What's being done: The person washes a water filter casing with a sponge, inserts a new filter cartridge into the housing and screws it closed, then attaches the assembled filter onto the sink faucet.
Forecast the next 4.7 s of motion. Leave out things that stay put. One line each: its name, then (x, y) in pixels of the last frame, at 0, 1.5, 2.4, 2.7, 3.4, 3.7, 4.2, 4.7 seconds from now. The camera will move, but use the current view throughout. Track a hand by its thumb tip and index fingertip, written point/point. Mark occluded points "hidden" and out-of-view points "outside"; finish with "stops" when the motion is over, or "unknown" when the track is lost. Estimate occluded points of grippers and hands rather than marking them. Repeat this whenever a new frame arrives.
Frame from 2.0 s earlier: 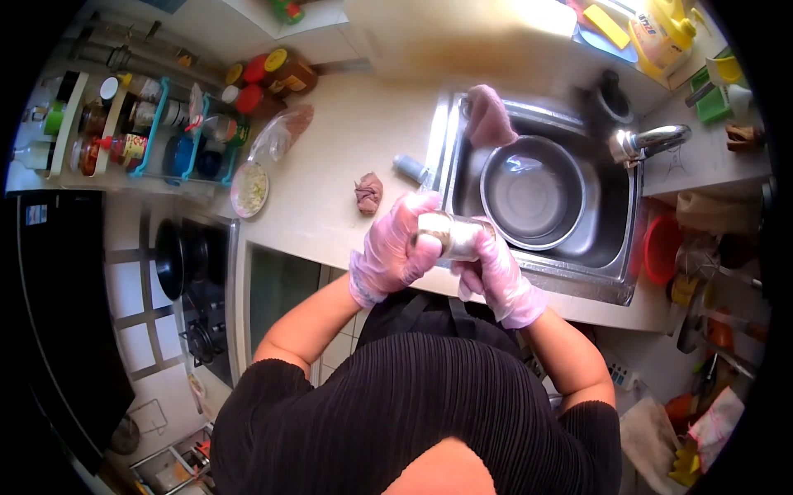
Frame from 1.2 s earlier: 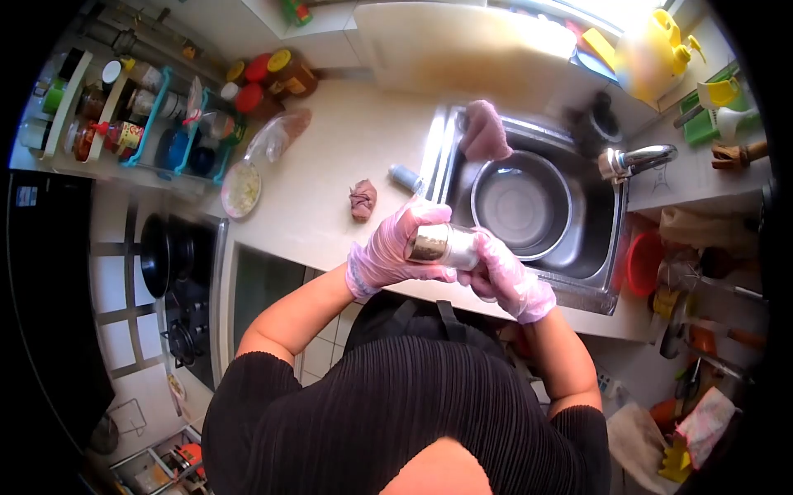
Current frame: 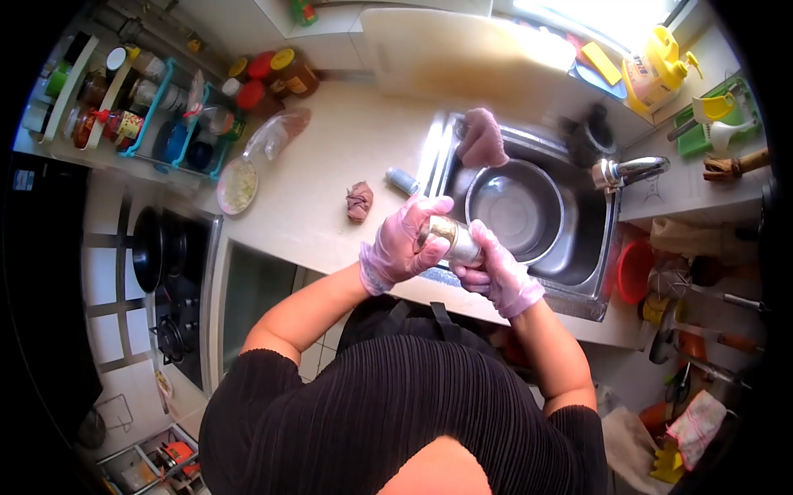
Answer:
silver cylindrical water filter: (452, 240) (459, 231) (498, 225) (536, 228) (546, 232) (552, 244) (545, 239) (566, 232)
left hand: (438, 232)/(440, 201) (443, 203)/(451, 201) (511, 240)/(502, 178) (500, 228)/(500, 198) (541, 253)/(559, 218) (535, 257)/(560, 224) (541, 251)/(544, 219) (560, 248)/(562, 211)
right hand: (475, 224)/(454, 240) (468, 219)/(463, 220) (481, 248)/(485, 223) (557, 217)/(522, 217) (577, 238)/(538, 248) (555, 257)/(574, 224) (569, 250)/(550, 228) (575, 247)/(585, 216)

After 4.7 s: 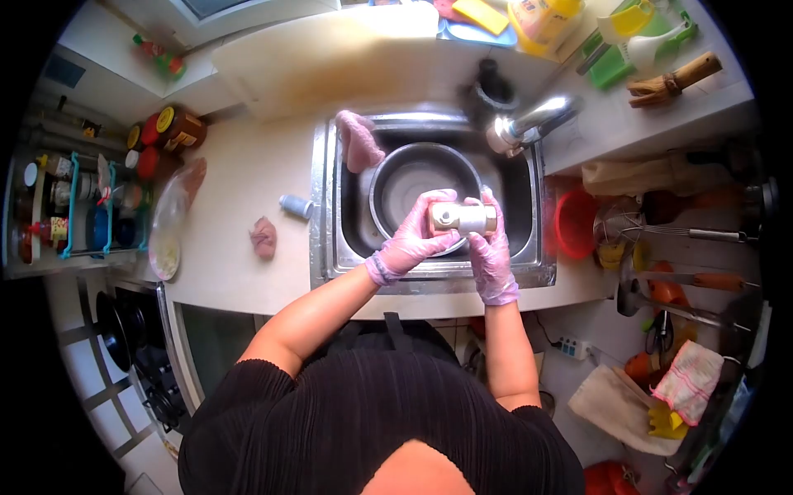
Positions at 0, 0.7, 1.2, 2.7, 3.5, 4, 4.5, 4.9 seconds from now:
silver cylindrical water filter: (462, 218) (496, 200) (464, 180) (467, 100) (478, 96) (481, 101) (471, 97) (470, 99)
left hand: (457, 238)/(452, 196) (490, 217)/(472, 183) (464, 167)/(457, 151) (471, 108)/(477, 89) (481, 103)/(478, 87) (480, 103)/(481, 90) (470, 109)/(481, 80) (464, 113)/(479, 81)
right hand: (473, 235)/(486, 192) (510, 212)/(497, 188) (511, 176)/(528, 159) (485, 140)/(513, 122) (486, 140)/(518, 130) stops

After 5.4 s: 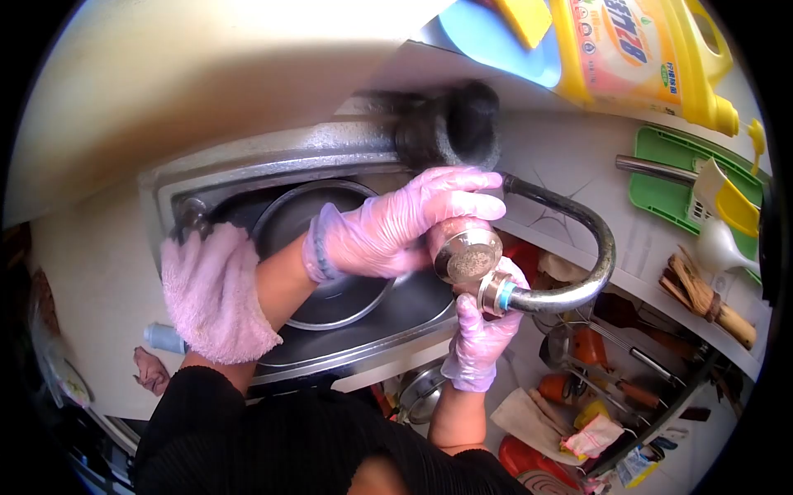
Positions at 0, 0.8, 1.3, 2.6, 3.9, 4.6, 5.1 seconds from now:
silver cylindrical water filter: (462, 249) (470, 232) (467, 234) (475, 229) (467, 238) (474, 236) (480, 244)
left hand: (449, 275)/(501, 209) (468, 261)/(496, 203) (454, 262)/(507, 227) (478, 269)/(484, 192) (473, 263)/(457, 189) (477, 268)/(486, 194) (490, 282)/(481, 196)

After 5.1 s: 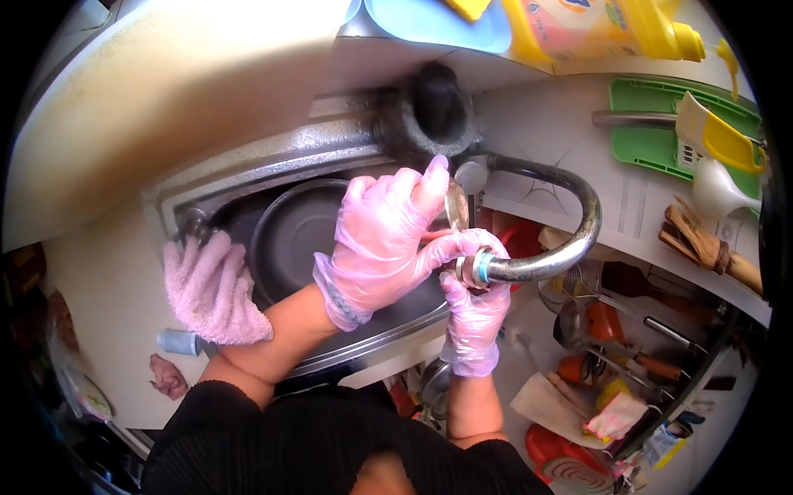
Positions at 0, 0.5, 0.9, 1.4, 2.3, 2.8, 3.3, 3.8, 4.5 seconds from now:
silver cylindrical water filter: (449, 213) (423, 213) (368, 250) (379, 308) (429, 290) (416, 285) (419, 284) (422, 280) (425, 274)
left hand: (465, 250)/(443, 166) (445, 240)/(413, 167) (335, 222)/(361, 195) (354, 288)/(375, 256) (434, 272)/(448, 252) (415, 245)/(447, 262) (424, 246)/(455, 262) (420, 239)/(454, 263) (426, 265)/(441, 234)
right hand: (435, 277)/(473, 233) (442, 280)/(485, 229) (514, 301)/(476, 228) (543, 300)/(484, 257) (535, 310)/(497, 280) (494, 324)/(499, 252) (471, 311)/(497, 255) (472, 310)/(492, 265) (471, 310)/(496, 255)

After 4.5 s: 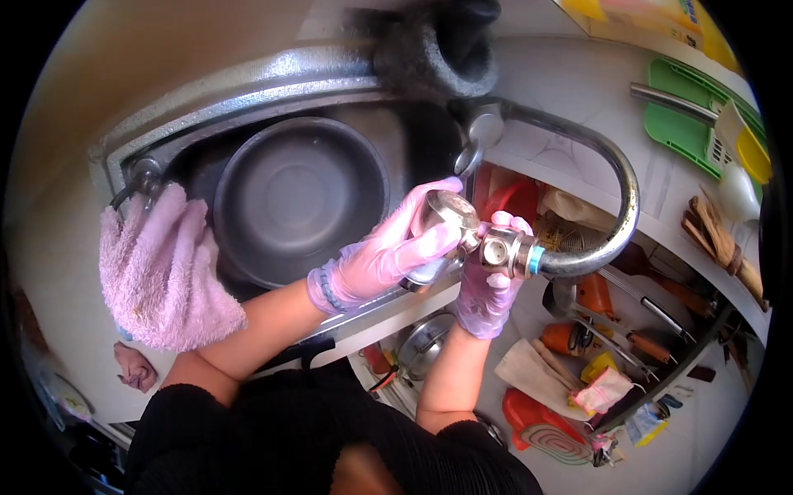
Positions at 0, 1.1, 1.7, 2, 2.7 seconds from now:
silver cylindrical water filter: (440, 238) (447, 231) (451, 230) (441, 250) (473, 256)
left hand: (448, 227)/(457, 189) (443, 268)/(464, 190) (462, 274)/(461, 197) (462, 283)/(455, 219) (459, 275)/(510, 215)

